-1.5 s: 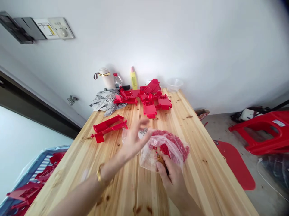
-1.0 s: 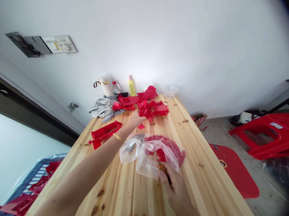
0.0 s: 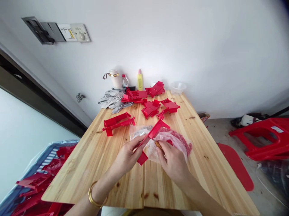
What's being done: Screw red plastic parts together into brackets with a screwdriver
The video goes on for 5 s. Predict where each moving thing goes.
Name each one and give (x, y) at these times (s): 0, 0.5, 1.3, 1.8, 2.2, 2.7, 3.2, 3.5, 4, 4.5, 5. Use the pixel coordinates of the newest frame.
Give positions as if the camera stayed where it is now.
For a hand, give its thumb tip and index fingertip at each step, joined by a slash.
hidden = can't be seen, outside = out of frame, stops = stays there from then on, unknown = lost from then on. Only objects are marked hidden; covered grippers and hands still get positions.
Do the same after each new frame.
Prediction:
small screwdriver with amber handle: (158, 145) (155, 145) (159, 173) (174, 165) (177, 166) (175, 165) (168, 158) (164, 157) (167, 157) (160, 160) (157, 160)
red plastic bracket: (152, 137) (149, 142) (117, 113) stops
left hand: (145, 144)/(150, 136) (145, 150)/(149, 142) (115, 112)/(116, 110) (158, 150)/(159, 151) (162, 145)/(162, 146) (165, 144)/(163, 146) (163, 146)/(164, 149) (162, 150)/(163, 152) (150, 150)/(152, 152) (151, 148)/(152, 150) (152, 151)/(151, 152)
right hand: (159, 147)/(155, 145) (157, 148)/(155, 150) (158, 175)/(155, 183) (172, 165)/(167, 169) (176, 167)/(171, 170) (174, 166)/(170, 171) (168, 160)/(162, 156) (165, 161)/(160, 158) (166, 158)/(162, 158) (160, 162)/(157, 165) (156, 162)/(153, 163)

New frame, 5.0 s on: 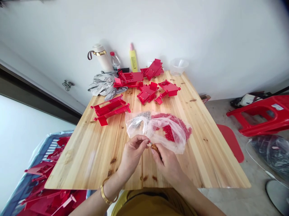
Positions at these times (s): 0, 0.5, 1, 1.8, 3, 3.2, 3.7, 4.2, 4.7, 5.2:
small screwdriver with amber handle: (154, 148) (165, 144) (166, 145) (152, 132) (145, 133) (143, 136) (145, 152) (172, 154) (181, 151) (173, 147)
red plastic bracket: (147, 93) (147, 93) (148, 92) (147, 119) (143, 121) (141, 121) (108, 93) (108, 94) (105, 96) (105, 96)
left hand: (149, 140)/(148, 141) (152, 115)/(152, 104) (150, 85)/(147, 89) (142, 129)/(147, 122) (138, 136)/(138, 128) (136, 136)/(138, 128) (100, 96)/(102, 94) (108, 90)/(107, 90) (165, 134)/(167, 137) (166, 131)/(164, 133)
right hand: (154, 150)/(150, 150) (163, 147)/(157, 145) (165, 149)/(158, 149) (152, 134)/(149, 135) (151, 135)/(147, 135) (140, 133)/(140, 141) (143, 153)/(142, 161) (172, 155)/(166, 161) (180, 152)/(174, 157) (172, 148)/(167, 150)

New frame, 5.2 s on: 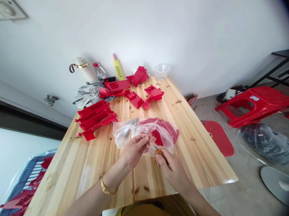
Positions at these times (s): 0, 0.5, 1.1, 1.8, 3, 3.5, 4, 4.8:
small screwdriver with amber handle: (159, 153) (150, 153) (148, 151) (143, 154) (141, 147) (157, 146) (162, 145) (145, 140)
red plastic bracket: (154, 92) (154, 92) (154, 92) (154, 92) (154, 92) (155, 92) (151, 105) (140, 135)
left hand: (151, 138)/(150, 139) (144, 147)/(146, 146) (128, 134)/(130, 135) (131, 136)/(133, 137) (134, 143)/(135, 143) (162, 82)/(153, 78) unknown
right hand: (158, 155)/(154, 157) (149, 156)/(146, 157) (146, 154)/(145, 159) (142, 155)/(142, 163) (141, 150)/(137, 149) (156, 148)/(150, 145) (162, 147)/(155, 145) (147, 144)/(143, 141)

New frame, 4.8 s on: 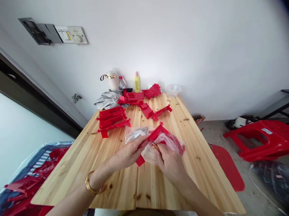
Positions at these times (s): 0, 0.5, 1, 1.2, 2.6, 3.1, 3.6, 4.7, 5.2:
small screwdriver with amber handle: (156, 146) (150, 148) (136, 144) (140, 130) hidden hidden (166, 149) (183, 148) (178, 162)
red plastic bracket: (151, 142) (146, 139) (109, 113) (106, 113) hidden hidden hidden hidden hidden
red plastic bracket: (114, 127) (114, 127) (114, 127) (114, 127) outside hidden hidden hidden hidden
red plastic bracket: (112, 121) (112, 121) (112, 121) (112, 121) outside hidden hidden hidden hidden
clear bag of small red parts: (167, 146) (167, 146) (167, 146) (167, 146) (167, 146) (167, 146) (158, 148) (163, 148) (164, 148)
clear bag of screws: (136, 135) (136, 135) (136, 135) (136, 135) (136, 135) (136, 135) (136, 135) (126, 141) (130, 143)
left hand: (146, 149)/(153, 136) (140, 147)/(147, 136) (106, 118)/(114, 114) (108, 123)/(111, 115) outside unknown
right hand: (157, 150)/(154, 147) (148, 142)/(146, 151) (132, 148)/(130, 152) (132, 129)/(133, 130) outside/(3, 178) unknown

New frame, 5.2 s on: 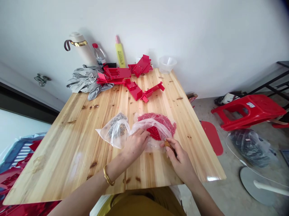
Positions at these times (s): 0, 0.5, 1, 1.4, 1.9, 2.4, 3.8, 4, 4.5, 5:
small screwdriver with amber handle: (168, 145) (160, 145) (149, 145) (146, 146) (149, 149) (139, 154) (144, 153) (144, 153) (136, 145) (136, 146)
left hand: (147, 136)/(150, 136) (148, 134)/(149, 135) (140, 137)/(142, 139) (139, 141)/(142, 141) (124, 133)/(126, 136) (132, 145)/(135, 145) (123, 135)/(125, 136) (124, 133)/(125, 135) (122, 134)/(125, 136) (125, 138)/(127, 140)
right hand: (167, 148)/(165, 140) (161, 149)/(158, 142) (150, 149)/(145, 142) (148, 148)/(144, 142) (149, 145)/(145, 142) (141, 153)/(136, 150) (145, 152)/(141, 150) (144, 153)/(140, 151) (135, 147)/(133, 144) (135, 148)/(132, 144)

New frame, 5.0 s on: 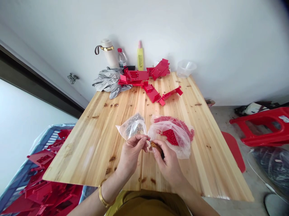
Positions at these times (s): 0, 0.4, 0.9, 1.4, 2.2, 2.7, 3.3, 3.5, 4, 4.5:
small screwdriver with amber handle: (156, 147) (165, 144) (190, 144) (166, 128) (160, 132) (161, 135) (161, 136) (161, 135) (164, 139) (161, 135)
red plastic bracket: (170, 95) (170, 95) (177, 91) (155, 114) (152, 120) (153, 123) (161, 126) (153, 124) stops
left hand: (147, 138)/(148, 139) (158, 129)/(158, 127) (172, 97)/(171, 95) (155, 125)/(154, 117) (152, 134)/(151, 127) (152, 138)/(151, 129) (152, 142)/(153, 132) stops
right hand: (155, 149)/(151, 144) (166, 146)/(161, 139) (191, 145)/(185, 138) (166, 131)/(163, 127) (166, 137)/(160, 131) (167, 140)/(161, 134) (172, 144)/(163, 135) (172, 145)/(163, 136) (166, 142)/(161, 141) (171, 141)/(163, 137)

